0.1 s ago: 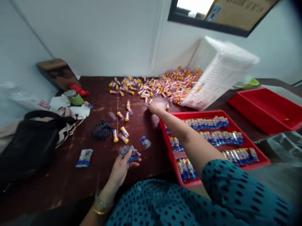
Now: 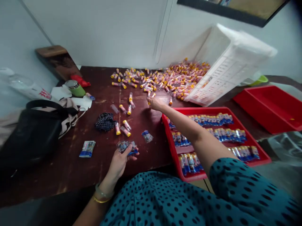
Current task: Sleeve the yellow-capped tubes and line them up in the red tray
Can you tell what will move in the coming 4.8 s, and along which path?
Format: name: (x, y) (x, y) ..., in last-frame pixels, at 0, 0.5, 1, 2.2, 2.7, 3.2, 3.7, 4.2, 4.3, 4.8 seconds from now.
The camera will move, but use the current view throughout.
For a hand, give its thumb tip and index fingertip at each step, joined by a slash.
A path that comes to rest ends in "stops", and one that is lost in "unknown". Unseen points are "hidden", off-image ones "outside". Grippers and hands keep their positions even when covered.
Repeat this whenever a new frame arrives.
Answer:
yellow-capped tube: (150, 100) (153, 138) (162, 135) (165, 152) (190, 139) (228, 128) hidden hidden hidden hidden
yellow-capped tube: (129, 110) (129, 110) (129, 110) (129, 110) (129, 110) (129, 110) (129, 110) (141, 136) (144, 139) (157, 132)
bunch of blue printed sleeves: (128, 148) (142, 145) (144, 147) (157, 151) (158, 149) (155, 147) (140, 148) (132, 147) (136, 146) (138, 145)
left hand: (135, 144)/(135, 146) (152, 147)/(149, 145) (156, 152)/(149, 150) (166, 154)/(166, 151) (167, 147)/(166, 148) (161, 145)/(161, 145) (148, 147)/(146, 145) (137, 143)/(137, 143) (142, 143)/(142, 143) (150, 149)/(146, 150)
right hand: (151, 105)/(147, 102) (153, 141)/(154, 143) (167, 129)/(164, 128) (167, 155)/(166, 150) (195, 136)/(193, 127) (226, 123)/(228, 121) (136, 112)/(132, 112) (142, 136)/(143, 138) (145, 145)/(145, 144) (163, 129)/(160, 125)

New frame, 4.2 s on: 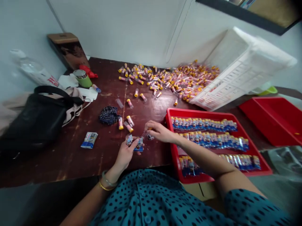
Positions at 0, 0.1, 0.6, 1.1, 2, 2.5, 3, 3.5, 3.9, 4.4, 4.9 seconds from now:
yellow-capped tube: (144, 132) (147, 135) (162, 130) (161, 138) (164, 148) (168, 146) (168, 146) (172, 146) (242, 135) hidden hidden
bunch of blue printed sleeves: (134, 143) (140, 141) (141, 141) (145, 142) (153, 144) (158, 141) (159, 141) (161, 142) (159, 144) (148, 143) (143, 144)
left hand: (140, 139)/(139, 139) (146, 139)/(145, 139) (153, 146)/(149, 147) (157, 149)/(153, 150) (164, 150)/(164, 146) (170, 147)/(168, 143) (172, 147)/(169, 144) (173, 148)/(171, 144) (169, 147)/(164, 149) (160, 144)/(157, 143) unknown
right hand: (146, 132)/(147, 134) (148, 141)/(149, 140) (169, 127)/(165, 123) (167, 131)/(164, 128) (167, 151)/(165, 146) (165, 161)/(173, 134) (167, 160)/(173, 133) (172, 153)/(172, 134) (239, 128)/(244, 125) (170, 110)/(168, 107) (198, 104)/(193, 102)

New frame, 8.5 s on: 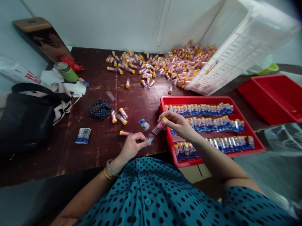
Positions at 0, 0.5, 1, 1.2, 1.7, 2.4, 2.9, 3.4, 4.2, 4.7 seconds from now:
yellow-capped tube: (159, 126) (175, 130) (187, 136) (172, 134) (165, 137) (150, 153) (194, 141) (174, 143) (182, 146) (256, 118)
bunch of blue printed sleeves: (149, 139) (159, 139) (169, 139) (159, 142) (129, 126) (93, 138) (158, 138) (165, 147) (170, 150) (246, 122)
right hand: (163, 122)/(160, 119) (163, 137)/(163, 134) (171, 142)/(172, 139) (163, 143)/(165, 143) (167, 135)/(163, 129) (156, 149)/(153, 141) (190, 131)/(188, 124) (172, 137)/(172, 134) (176, 144)/(174, 141) (252, 114)/(252, 110)

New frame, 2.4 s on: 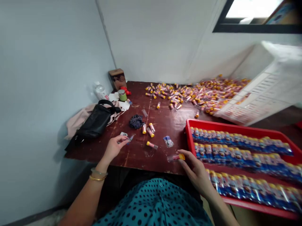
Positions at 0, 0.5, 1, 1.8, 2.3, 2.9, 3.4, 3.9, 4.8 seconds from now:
yellow-capped tube: (176, 158) (205, 144) (193, 152) (198, 160) outside hidden hidden hidden hidden
bunch of blue printed sleeves: (131, 138) (183, 149) (189, 159) (194, 165) outside hidden hidden hidden hidden
bunch of blue printed sleeves: (168, 141) (168, 141) (168, 141) (168, 141) (168, 141) (168, 141) (170, 139) (170, 147) (148, 144)
left hand: (130, 141)/(129, 141) (182, 152)/(177, 151) (188, 161)/(190, 154) (199, 162)/(199, 158) (190, 151)/(187, 149) (149, 136)/(147, 134) (149, 147)/(150, 145) (168, 149)/(168, 152) (151, 142)/(154, 143)
right hand: (180, 160)/(177, 153) (214, 144)/(213, 139) (197, 150)/(197, 148) (201, 161)/(199, 157) outside (226, 127)/(224, 125) (169, 138)/(169, 137) (176, 143)/(171, 134) (153, 124)/(155, 125)

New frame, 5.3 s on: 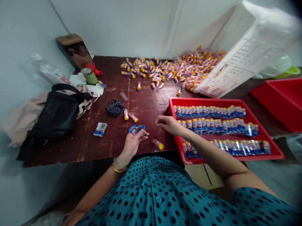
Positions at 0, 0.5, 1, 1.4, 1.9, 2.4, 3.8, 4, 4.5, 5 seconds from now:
yellow-capped tube: (158, 144) (160, 138) (162, 131) (158, 129) (167, 129) (165, 136) (168, 130) (184, 122) (169, 138) (170, 136)
bunch of blue printed sleeves: (137, 131) (140, 133) (144, 134) (148, 138) (151, 137) (157, 137) (156, 132) (158, 131) (147, 132) (148, 133)
left hand: (145, 129)/(143, 129) (143, 133)/(141, 131) (148, 135)/(148, 135) (154, 139)/(153, 140) (159, 140)/(157, 141) (165, 141)/(166, 138) (164, 135)/(161, 131) (165, 136)/(162, 136) (158, 135)/(156, 133) (156, 134)/(155, 136)
right hand: (156, 124)/(156, 125) (157, 161)/(154, 161) (163, 134)/(160, 134) (164, 132)/(159, 130) (173, 126)/(169, 122) (166, 137)/(166, 133) (172, 128)/(167, 125) (192, 118)/(186, 118) (165, 129)/(163, 132) (171, 128)/(169, 127)

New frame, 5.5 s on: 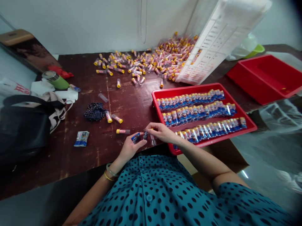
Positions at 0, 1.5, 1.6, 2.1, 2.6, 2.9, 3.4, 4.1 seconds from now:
yellow-capped tube: (153, 138) (159, 133) (159, 133) (188, 111) (229, 103) hidden hidden hidden
yellow-capped tube: (117, 118) (117, 118) (117, 118) (117, 118) (117, 118) (117, 118) (123, 114) (134, 131)
bunch of blue printed sleeves: (136, 137) (148, 135) (149, 134) (150, 128) (136, 132) (132, 135) (104, 139) (131, 136)
left hand: (146, 140)/(145, 138) (157, 134)/(157, 133) (157, 134)/(157, 132) (160, 130)/(156, 128) (144, 133)/(141, 129) (136, 135)/(137, 135) (107, 141)/(111, 141) (130, 137)/(132, 142)
right hand: (146, 131)/(146, 134) (159, 133)/(159, 129) (160, 132)/(159, 128) (193, 108)/(193, 100) (231, 96)/(232, 95) (168, 91)/(167, 90) (124, 115)/(121, 116) (131, 133)/(131, 130)

